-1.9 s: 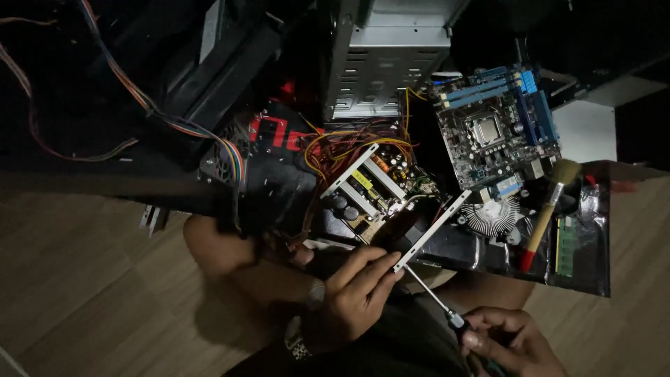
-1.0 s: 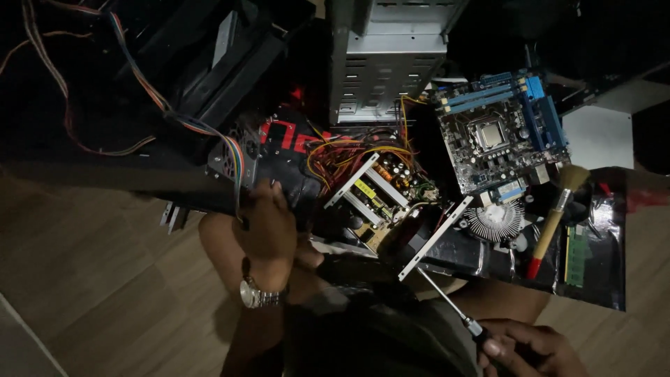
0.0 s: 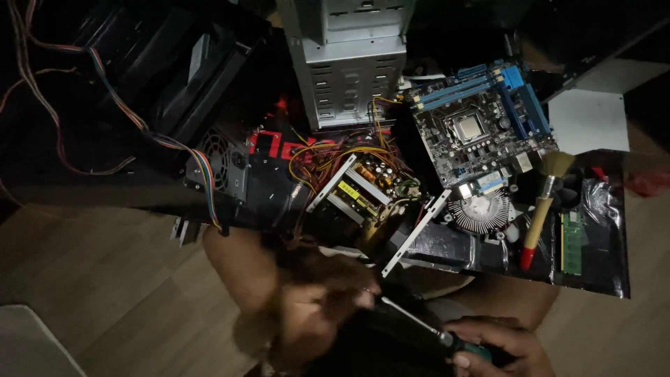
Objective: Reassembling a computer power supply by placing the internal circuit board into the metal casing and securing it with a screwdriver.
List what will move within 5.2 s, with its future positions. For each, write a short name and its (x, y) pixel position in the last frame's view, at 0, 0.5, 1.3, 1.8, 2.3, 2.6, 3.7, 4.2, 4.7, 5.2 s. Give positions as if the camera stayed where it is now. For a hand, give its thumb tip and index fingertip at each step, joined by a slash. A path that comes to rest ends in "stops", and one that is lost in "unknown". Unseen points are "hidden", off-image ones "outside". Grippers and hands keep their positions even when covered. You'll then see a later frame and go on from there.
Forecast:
green-handled screwdriver: (447, 338) (461, 342) (469, 337) (478, 335) (486, 324) (475, 321) (446, 301) (448, 302) (439, 291) (447, 287)
open power supply with circuit board and wires: (371, 205) (371, 205) (371, 205) (371, 205) (374, 201) (364, 197) (352, 206) (352, 203) (355, 208) (353, 200)
small silver screw: (377, 296) (410, 299) (423, 290) (418, 276) (437, 255) (422, 254) (391, 238) hidden hidden hidden
left hand: (371, 290)/(376, 292) (419, 306)/(414, 299) (426, 293)/(425, 287) (444, 319)/(438, 253) (453, 234)/(431, 192) (421, 222)/(427, 194) (386, 197)/(400, 167) (402, 210)/(415, 186) (406, 235)/(423, 205) (407, 227)/(419, 199)
right hand: (456, 355)/(445, 328) (467, 357)/(459, 329) (472, 353)/(469, 323) (478, 353)/(481, 321) (488, 341)/(489, 318) (483, 341)/(479, 311) (458, 332)/(458, 295) (458, 330)/(458, 294) (451, 309)/(443, 298) (456, 317)/(458, 300)

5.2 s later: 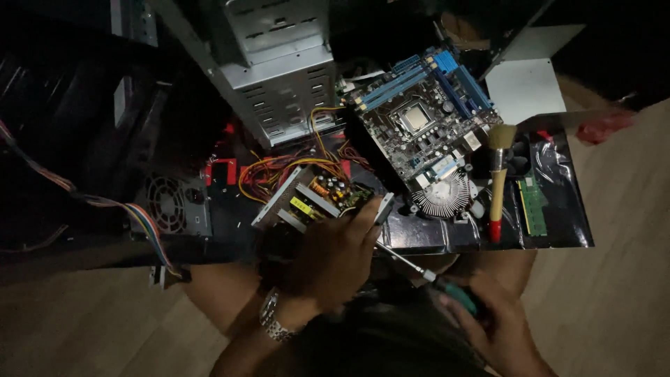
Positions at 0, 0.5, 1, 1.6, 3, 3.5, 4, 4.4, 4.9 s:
green-handled screwdriver: (430, 276) (431, 275) (430, 268) (426, 270) (434, 276) (425, 282) (423, 291) (439, 292) (446, 287)
left hand: (376, 230)/(383, 199) (374, 230)/(377, 193) (374, 229)/(376, 193) (374, 227)/(374, 190) (269, 234)/(269, 231) (238, 236)/(231, 234) (240, 233)/(241, 234) (257, 241)/(252, 238) (249, 239)/(246, 237)
right hand: (444, 304)/(443, 287) (448, 294)/(439, 284) (442, 293)/(440, 276) (434, 290)/(436, 271) (440, 286)/(445, 282) (437, 284)/(437, 296) (428, 305)/(436, 289) (444, 306)/(453, 291) (450, 301)/(458, 288)

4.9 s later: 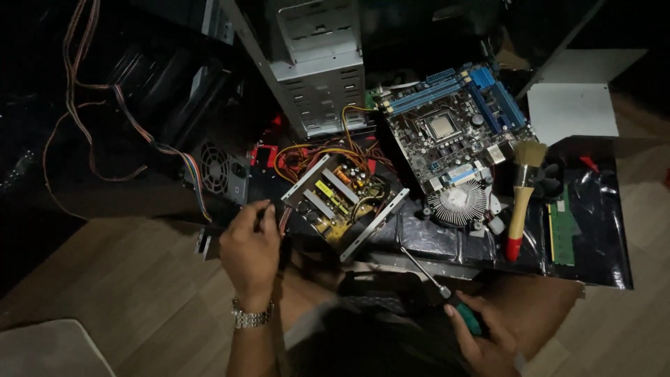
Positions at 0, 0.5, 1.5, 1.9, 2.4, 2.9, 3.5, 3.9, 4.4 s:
green-handled screwdriver: (446, 293) (449, 280) (442, 264) (449, 278) (439, 261) (414, 274) (437, 273) (428, 260) (434, 268)
open power supply with circuit board and wires: (339, 201) (339, 201) (339, 201) (340, 198) (328, 193) (321, 188) (326, 197) (338, 209) (340, 213)
left hand: (268, 208)/(267, 206) (261, 203)/(263, 193) (343, 262)/(329, 235) (367, 241)/(345, 220) (316, 204)/(323, 200) (287, 175)/(298, 179) (309, 206)/(319, 187) (347, 259)/(338, 229) (282, 201)/(279, 192)
right hand: (447, 308)/(458, 296) (452, 294)/(461, 284) (439, 274)/(450, 266) (448, 288)/(460, 284) (439, 283)/(453, 263) (418, 294)/(427, 282) (440, 298)/(458, 278) (431, 283)/(442, 267) (441, 283)/(450, 274)

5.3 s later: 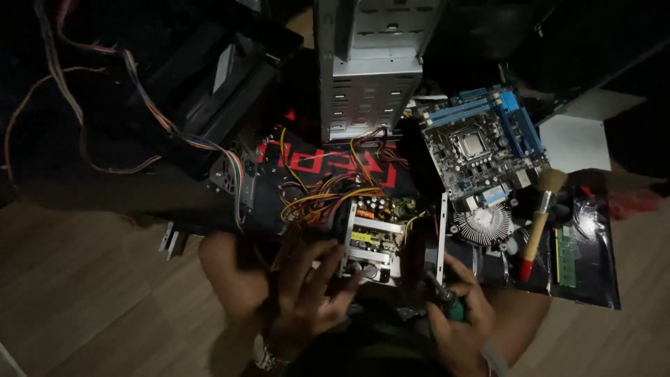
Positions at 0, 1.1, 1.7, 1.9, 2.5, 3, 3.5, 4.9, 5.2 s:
green-handled screwdriver: (444, 294) (398, 319) (395, 291) (397, 290) (399, 289) (437, 315) (450, 316) (450, 320) (448, 321)
open power supply with circuit board and wires: (389, 241) (394, 210) (393, 202) (394, 199) (392, 212) (382, 216) stops
left hand: (362, 270)/(344, 250) (380, 255)/(365, 222) (380, 236)/(365, 217) (385, 219)/(363, 217) (380, 249)/(359, 231) (253, 239)/(245, 228) (245, 227)/(246, 192) (259, 189)/(247, 172) (274, 211)/(284, 217)
right hand: (428, 295)/(442, 298) (401, 283)/(427, 299) (409, 272)/(431, 285) (406, 268)/(434, 285) (411, 262)/(429, 284) (443, 284)/(443, 280) (470, 316)/(450, 291) (453, 307)/(442, 304) (453, 324)/(444, 295)

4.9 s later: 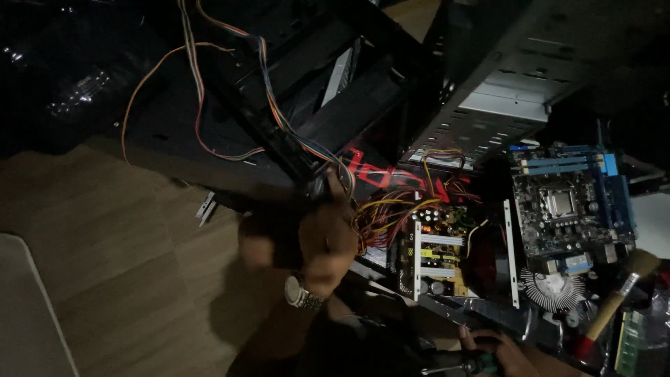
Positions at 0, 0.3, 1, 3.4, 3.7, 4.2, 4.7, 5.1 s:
green-handled screwdriver: (471, 365) (470, 367) (470, 369) hidden (468, 365) (475, 371) outside (489, 368)
left hand: (337, 199)/(336, 182) (337, 220)/(344, 228) (356, 222)/(362, 202) (342, 204)/(336, 177) (348, 200)/(337, 173) (348, 189)/(347, 184) (346, 207)/(356, 209) (388, 309)/(399, 294)
right hand: (477, 354)/(464, 346) (475, 372)/(470, 339) (484, 351)/(470, 340) unknown

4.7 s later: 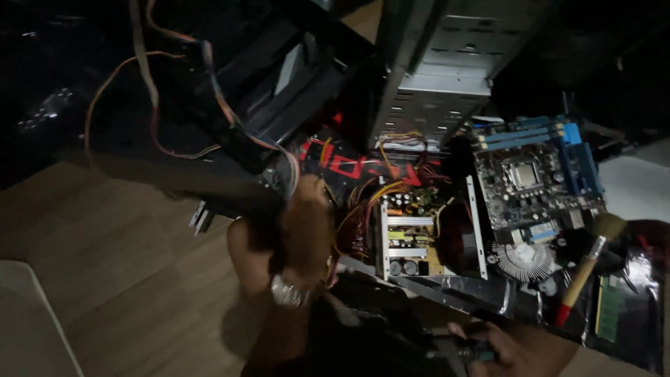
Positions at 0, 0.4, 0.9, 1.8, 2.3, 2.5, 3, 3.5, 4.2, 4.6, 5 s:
green-handled screwdriver: (464, 352) (471, 339) outside (568, 372) (564, 373) (566, 366) (551, 353) (519, 320) (515, 307) (507, 298) (507, 289)
small silver screw: hidden hidden (470, 347) (463, 324) (458, 319) (460, 313) hidden hidden hidden hidden hidden
left hand: (316, 195)/(326, 195) (352, 284)/(363, 269) (460, 335)/(465, 337) (461, 323)/(461, 322) (456, 321)/(457, 319) (458, 316)/(461, 309) (441, 330)/(430, 304) (430, 266)/(430, 249) (429, 254)/(431, 246) (429, 256)/(427, 253) (423, 249)/(428, 246)
right hand: (472, 359)/(473, 335) (501, 362)/(488, 343) outside outside outside outside (589, 374)/outside (534, 351)/(587, 340) (520, 349)/(566, 317) (553, 344)/(572, 311) (544, 335)/(559, 293)

